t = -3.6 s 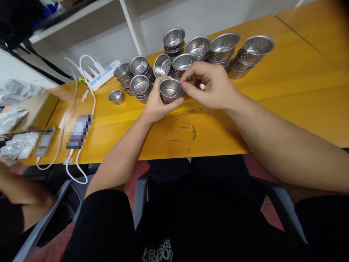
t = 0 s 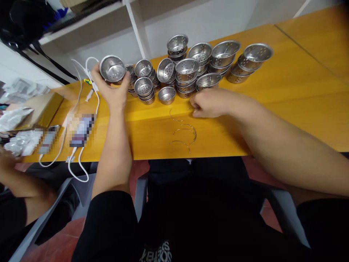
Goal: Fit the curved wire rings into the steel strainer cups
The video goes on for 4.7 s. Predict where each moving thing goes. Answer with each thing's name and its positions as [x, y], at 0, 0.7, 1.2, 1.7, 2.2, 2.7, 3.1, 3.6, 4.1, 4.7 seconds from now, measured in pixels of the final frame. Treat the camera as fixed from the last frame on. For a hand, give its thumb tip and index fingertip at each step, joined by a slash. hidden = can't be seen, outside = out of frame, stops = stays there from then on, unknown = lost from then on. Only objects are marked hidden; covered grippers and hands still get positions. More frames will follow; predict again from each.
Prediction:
perforated steel strainer cup: [112, 70] [144, 80] [165, 87] [167, 91] [172, 87] [176, 92] [178, 92] [174, 93] stops
curved wire ring: [191, 108] [187, 85] [189, 77] [189, 74] [188, 76] [186, 81] [184, 85] [183, 91] stops
right hand: [195, 113]/[198, 113] [177, 92]/[183, 91] [177, 86]/[185, 83] [178, 82]/[185, 78] [177, 84]/[185, 83] [174, 89]/[180, 88] [173, 89]/[176, 84] [176, 102]/[185, 93] [173, 101]/[186, 95] [175, 103]/[186, 96]

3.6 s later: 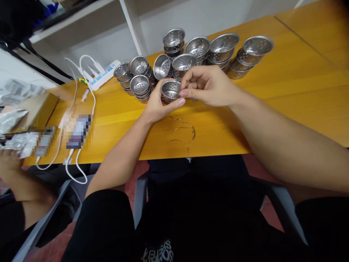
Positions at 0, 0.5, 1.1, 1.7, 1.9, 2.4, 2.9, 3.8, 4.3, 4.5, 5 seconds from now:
perforated steel strainer cup: [171, 91] [173, 91] [173, 91] [173, 91] [173, 91] [170, 87] [168, 86] [133, 68] [104, 75] [113, 85] [126, 98]
left hand: [183, 102]/[176, 78] [184, 102]/[177, 78] [180, 103]/[175, 78] [179, 105]/[174, 78] [179, 105]/[174, 78] [178, 99]/[172, 72] [174, 99]/[167, 70] [149, 87]/[126, 52] [133, 87]/[115, 65] [125, 86]/[106, 77] [133, 104]/[122, 93]
right hand: [173, 101]/[182, 90] [170, 100]/[184, 93] [172, 101]/[183, 93] [173, 102]/[183, 93] [173, 102]/[184, 93] [173, 94]/[176, 84] [175, 99]/[173, 90] [176, 90]/[174, 69] [178, 89]/[176, 81] [175, 99]/[176, 96] [176, 97]/[175, 98]

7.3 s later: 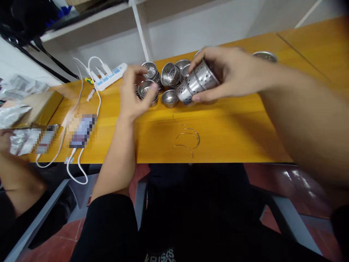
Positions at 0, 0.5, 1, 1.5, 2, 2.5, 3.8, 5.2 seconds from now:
perforated steel strainer cup: [185, 93] [176, 104] [179, 108] [174, 106] [172, 104] [172, 104] [169, 92] [167, 93]
perforated steel strainer cup: [205, 76] [193, 98] [194, 104] [202, 102] [200, 100] [195, 98] [207, 96] [207, 96]
perforated steel strainer cup: [194, 84] [184, 101] [185, 105] [192, 108] [190, 107] [188, 107] [202, 106] [202, 106]
curved wire ring: [177, 122] [177, 122] [177, 122] [177, 122] [177, 122] [177, 122] [178, 121] [187, 114]
left hand: [160, 86]/[149, 73] [182, 116]/[187, 90] [185, 121]/[188, 93] [185, 121]/[180, 95] [183, 115]/[176, 92] [183, 116]/[176, 90] [182, 104]/[171, 80] [181, 105]/[171, 80]
right hand: [191, 107]/[187, 74] [179, 116]/[180, 92] [181, 123]/[179, 98] [190, 116]/[187, 100] [187, 111]/[184, 88] [183, 106]/[180, 86] [178, 124]/[178, 124] [187, 118]/[185, 118]

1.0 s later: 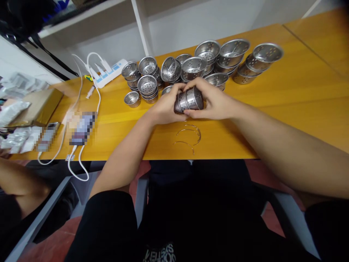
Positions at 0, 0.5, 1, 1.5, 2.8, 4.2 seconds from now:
perforated steel strainer cup: [179, 104] [174, 102] [173, 101] [172, 100] [168, 88] [167, 89]
perforated steel strainer cup: [195, 99] [203, 97] [200, 95] [195, 93] [208, 89] [208, 89]
perforated steel strainer cup: [185, 101] [192, 104] [190, 103] [189, 103] [202, 101] [202, 101]
curved wire ring: [178, 118] [178, 118] [178, 118] [178, 118] [178, 117] [187, 110]
left hand: [185, 117]/[188, 89] [186, 117]/[180, 91] [184, 111]/[176, 88] [183, 113]/[177, 86] [182, 100]/[171, 76] [181, 101]/[171, 76]
right hand: [181, 119]/[179, 94] [191, 112]/[187, 96] [187, 107]/[184, 84] [183, 102]/[181, 81] [179, 121]/[179, 121] [187, 114]/[185, 114]

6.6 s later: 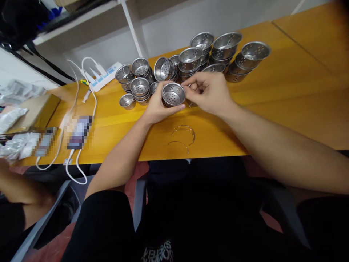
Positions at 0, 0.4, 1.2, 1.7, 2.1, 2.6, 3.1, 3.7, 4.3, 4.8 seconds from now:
curved wire ring: [183, 86] [183, 90] [179, 96] [178, 98] [177, 97] [178, 93] hidden hidden hidden hidden
left hand: [183, 109]/[175, 82] [187, 112]/[177, 81] [180, 109]/[177, 90] [182, 111]/[177, 89] [181, 108]/[176, 86] [179, 106]/[174, 83] [178, 111]/[173, 86] [181, 108]/[173, 91] [171, 105]/[171, 91] [171, 103]/[173, 93]
right hand: [175, 90]/[180, 90] [174, 92]/[179, 92] [176, 101]/[181, 98] [174, 104]/[184, 98] [173, 101]/[179, 96] [184, 95]/[177, 97] [180, 105]/[170, 103] [183, 92]/[175, 85] [188, 93]/[189, 92] [193, 101]/[194, 101]

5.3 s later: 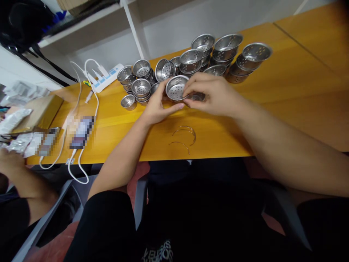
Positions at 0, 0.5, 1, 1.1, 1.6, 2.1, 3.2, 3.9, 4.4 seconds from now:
perforated steel strainer cup: [177, 88] [169, 91] [169, 92] [169, 91] [160, 85] [162, 85] [175, 95] [179, 97] hidden
curved wire ring: [182, 130] [182, 130] [191, 122] stops
curved wire ring: [195, 134] [195, 136] [210, 128] stops
curved wire ring: [188, 127] [188, 128] [195, 120] [195, 120] [189, 115] [191, 98] [185, 90] [184, 89] [187, 82]
left hand: [184, 105]/[177, 78] [177, 104]/[169, 81] [176, 106]/[169, 82] [176, 106]/[169, 82] [174, 101]/[158, 73] [173, 100]/[161, 70] [183, 107]/[177, 82] [188, 114]/[180, 86] unknown
right hand: [179, 104]/[178, 101] [188, 133]/[194, 127] [199, 120]/[198, 122] [199, 121]/[199, 123] [194, 121]/[196, 118] [177, 99]/[186, 92] [174, 93]/[181, 94] [175, 89]/[177, 87] [180, 83]/[186, 85]

